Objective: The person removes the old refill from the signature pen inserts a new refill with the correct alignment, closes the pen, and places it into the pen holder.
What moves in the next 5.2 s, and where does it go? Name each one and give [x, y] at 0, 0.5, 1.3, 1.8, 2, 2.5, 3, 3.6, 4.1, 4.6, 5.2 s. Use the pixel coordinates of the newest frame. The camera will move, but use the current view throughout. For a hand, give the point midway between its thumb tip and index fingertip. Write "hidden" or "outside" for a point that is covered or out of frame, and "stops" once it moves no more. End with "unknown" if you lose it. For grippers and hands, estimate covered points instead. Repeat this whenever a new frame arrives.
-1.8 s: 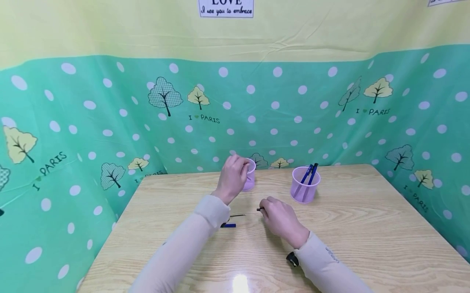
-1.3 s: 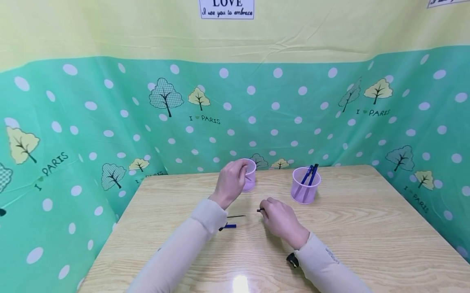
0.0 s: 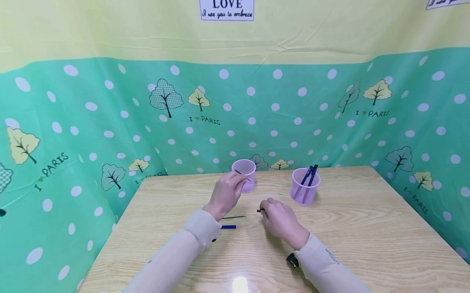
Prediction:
thin pen refill: hidden hidden hidden [245, 196] [245, 199] [242, 205] [244, 209] [247, 211] stops
left hand: [244, 180] [243, 186] [245, 195] [245, 201] [244, 202] [242, 208] [241, 211] [244, 213] stops

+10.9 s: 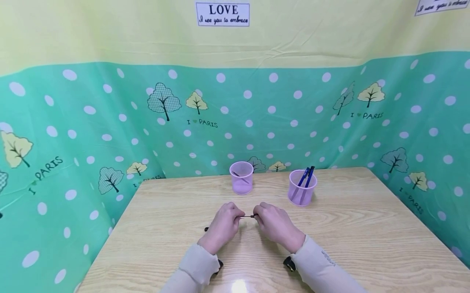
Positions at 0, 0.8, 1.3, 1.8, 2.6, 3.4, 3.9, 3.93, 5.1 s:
blue pen barrel: [206, 230] [206, 230] [206, 230] [206, 230] [229, 229] [229, 230] [230, 231] [230, 231] [230, 224]
left hand: [239, 218] [240, 218] [238, 217] [226, 222] [221, 230] [221, 233] [221, 234] [222, 234] [222, 229]

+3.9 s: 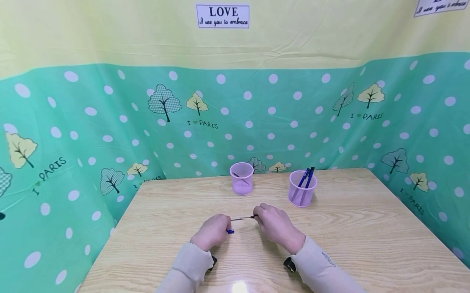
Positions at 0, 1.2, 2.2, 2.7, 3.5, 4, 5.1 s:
blue pen barrel: [230, 231] [230, 225] [229, 220] [229, 220] [231, 219] [233, 220] [237, 220]
left hand: [222, 235] [222, 229] [225, 223] [225, 223] [226, 223] [228, 223] [233, 223]

